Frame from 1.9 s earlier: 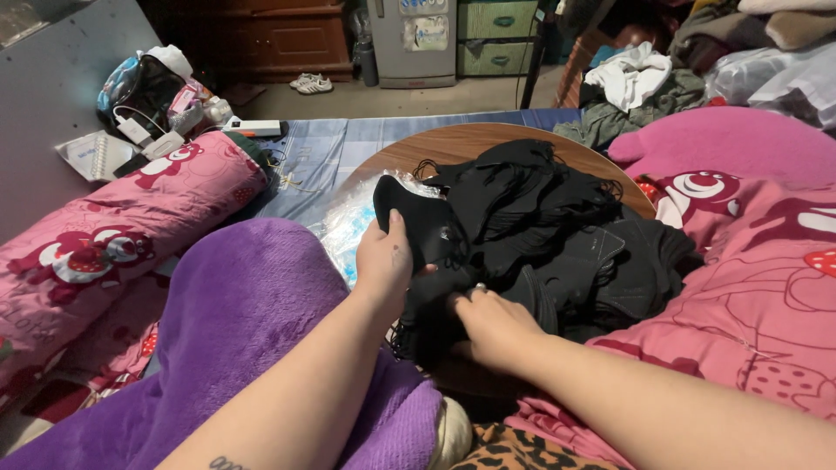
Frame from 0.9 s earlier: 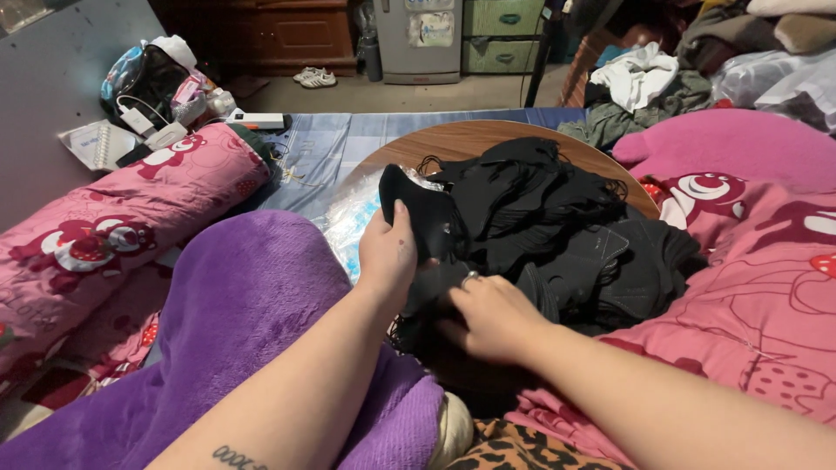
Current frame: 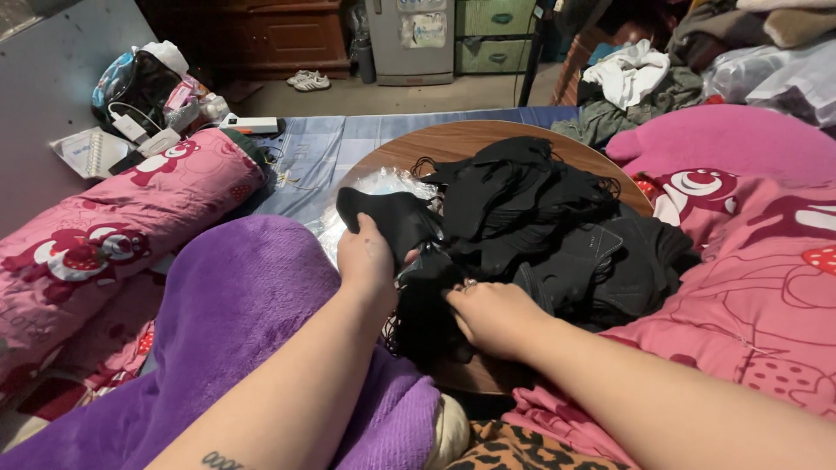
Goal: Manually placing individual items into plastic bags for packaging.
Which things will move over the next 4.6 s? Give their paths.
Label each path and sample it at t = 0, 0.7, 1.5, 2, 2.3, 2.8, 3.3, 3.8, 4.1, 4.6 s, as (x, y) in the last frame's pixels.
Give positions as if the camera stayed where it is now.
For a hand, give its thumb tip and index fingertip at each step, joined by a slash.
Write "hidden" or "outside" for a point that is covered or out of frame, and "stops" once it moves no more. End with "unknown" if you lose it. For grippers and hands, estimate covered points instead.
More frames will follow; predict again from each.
stack of black face masks: (389, 219) (395, 217) (402, 219) (449, 232) (451, 233) (445, 236) (450, 245) (464, 252) (465, 253) (471, 254)
black face mask: (431, 311) (455, 288) (505, 229) (508, 236) (506, 239) (491, 237) (481, 241) (481, 250) stops
left hand: (361, 209)/(372, 222) (368, 206)/(375, 217) (385, 211)/(398, 227) (469, 221)/(464, 240) (471, 227)/(468, 244) (457, 225)/(461, 242) (428, 185)/(460, 225) (433, 197)/(468, 230) (431, 196)/(468, 226) (448, 191)/(479, 225)
right hand: (458, 313)/(456, 305) (477, 265)/(472, 260) (522, 185)/(532, 185) (526, 189)/(527, 198) (518, 197)/(518, 204) (507, 200)/(509, 198) (501, 207)/(502, 192) (490, 216)/(488, 200) (491, 217)/(489, 202) (484, 224)/(484, 206)

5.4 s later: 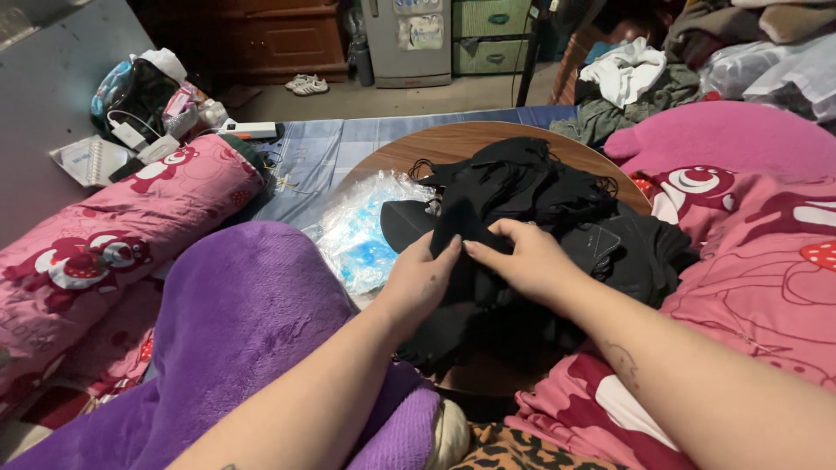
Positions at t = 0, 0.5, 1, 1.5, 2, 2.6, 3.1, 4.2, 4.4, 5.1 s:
stack of black face masks: (462, 243) (418, 216) (413, 218) (420, 220) (419, 219) (393, 218) (402, 218) (460, 256) (459, 256) (474, 258)
black face mask: hidden (437, 308) (435, 304) (437, 304) (436, 301) (490, 259) (491, 241) (484, 254) stops
left hand: (456, 230)/(458, 239) (393, 205)/(397, 213) (389, 207)/(392, 215) (396, 207)/(397, 216) (395, 207)/(395, 215) (372, 209)/(377, 216) (380, 209)/(390, 219) (437, 202)/(467, 237) (436, 202)/(469, 237) (478, 227)/(485, 246)
right hand: (466, 248)/(474, 244) (471, 248)/(480, 251) (465, 334)/(471, 303) (465, 330)/(473, 277) (470, 322)/(474, 266) (494, 224)/(507, 227) (513, 196)/(508, 196) (486, 207)/(489, 204) stops

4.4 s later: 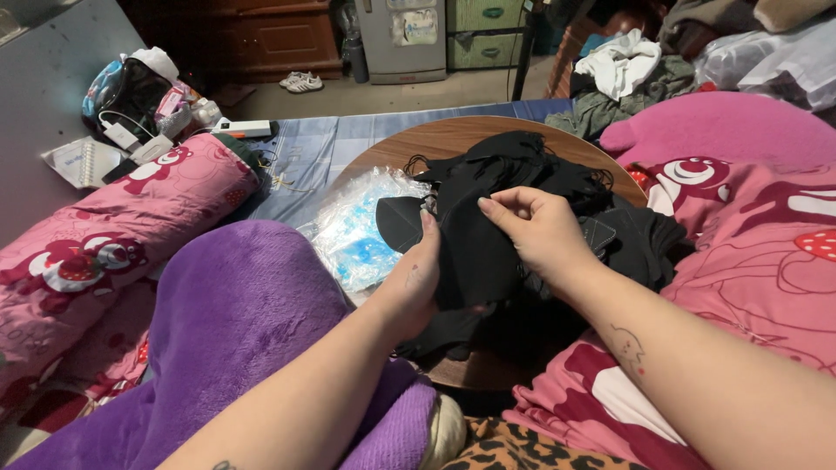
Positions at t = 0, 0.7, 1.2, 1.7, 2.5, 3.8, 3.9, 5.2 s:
stack of black face masks: (455, 253) (469, 255) (461, 241) (459, 248) (414, 219) (393, 222) stops
black face mask: hidden hidden hidden hidden (433, 312) (432, 306) (433, 303) (481, 239)
left hand: (430, 198)/(465, 233) (473, 223)/(480, 243) (476, 222)/(473, 241) (476, 267)/(470, 272) (399, 207)/(405, 228) (375, 213)/(381, 231) stops
right hand: (482, 205)/(485, 201) (483, 209)/(484, 205) (476, 217)/(476, 201) (459, 212)/(453, 216) (472, 238)/(481, 243) (459, 337)/(459, 279) (461, 325)/(461, 278) (490, 196)/(509, 192)

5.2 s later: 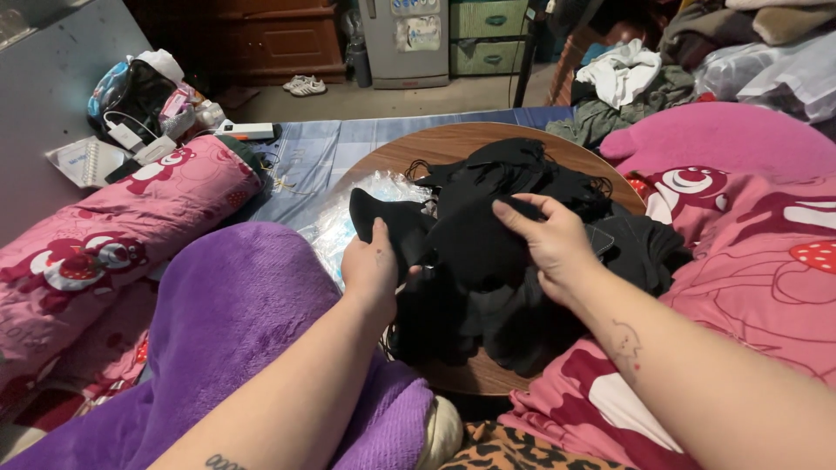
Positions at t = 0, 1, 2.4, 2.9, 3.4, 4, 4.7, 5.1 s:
stack of black face masks: (395, 225) (438, 250) (461, 261) (462, 260) (462, 250) (458, 242) (396, 216) (391, 220)
black face mask: (481, 243) (488, 235) (479, 256) (478, 255) (471, 250) (463, 242) hidden hidden
left hand: (378, 217)/(383, 234) (447, 227)/(451, 243) (481, 239)/(477, 256) (480, 244)/(479, 260) (487, 247)/(479, 265) (466, 244)/(460, 274) (374, 200)/(390, 228) (364, 205)/(381, 229)
right hand: (490, 201)/(509, 197) (504, 187)/(501, 195) (487, 214)/(483, 207) (486, 219)/(483, 209) (469, 225)/(472, 208) (464, 226)/(460, 204) (451, 288)/(464, 267) (455, 340)/(459, 288)

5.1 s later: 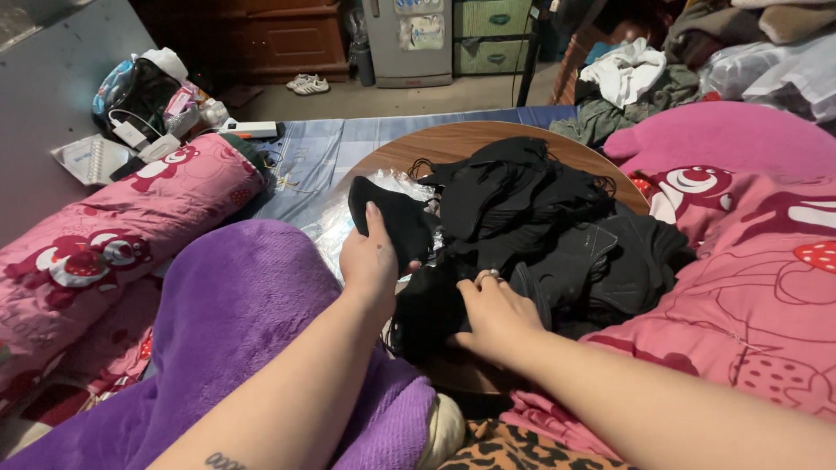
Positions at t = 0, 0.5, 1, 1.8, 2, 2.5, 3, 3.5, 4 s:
stack of black face masks: (395, 218) (396, 219) (396, 218) (406, 218) (423, 222) (450, 252) (459, 254) (464, 257) (469, 258)
black face mask: (431, 308) (433, 305) (442, 299) (473, 248) (470, 252) (479, 249) (480, 252) stops
left hand: (368, 204)/(384, 227) (371, 205)/(388, 229) (368, 203)/(385, 228) (386, 206)/(395, 238) (424, 213)/(424, 242) (460, 209)/(471, 246) (428, 199)/(457, 238) (433, 199)/(467, 237) (486, 231)/(489, 257)
right hand: (458, 339)/(462, 287) (458, 333)/(467, 294) (463, 301)/(472, 288) (488, 212)/(485, 200) (488, 219)/(479, 199) (489, 211)/(494, 200) (486, 214)/(492, 201) (487, 214)/(495, 204) (486, 218)/(492, 208)

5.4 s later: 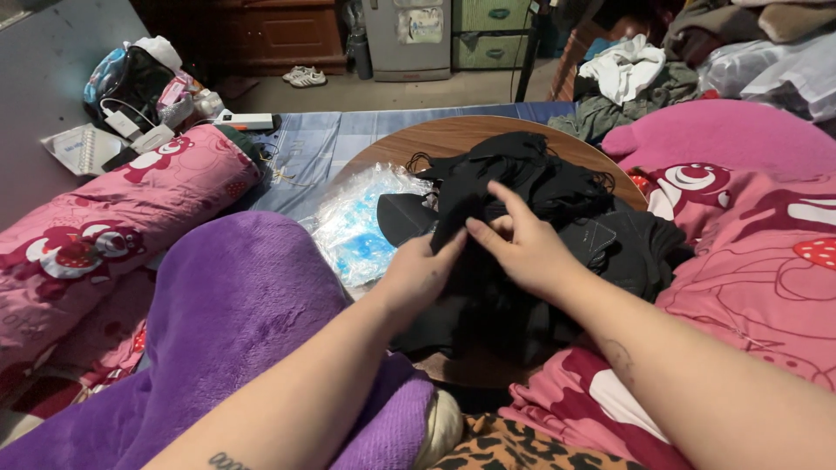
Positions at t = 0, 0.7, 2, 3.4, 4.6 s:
stack of black face masks: (460, 219) (390, 204) (389, 211) (390, 209) (451, 249)
black face mask: hidden (434, 311) (432, 301) (471, 258) (492, 248)
left hand: (470, 233)/(461, 259) (370, 193)/(385, 216) (366, 199)/(379, 220) (367, 197)/(381, 220) (434, 191)/(462, 236)
right hand: (471, 226)/(484, 190) (457, 282)/(465, 271) (460, 341)/(469, 296) (481, 212)/(488, 211) (502, 184)/(500, 191)

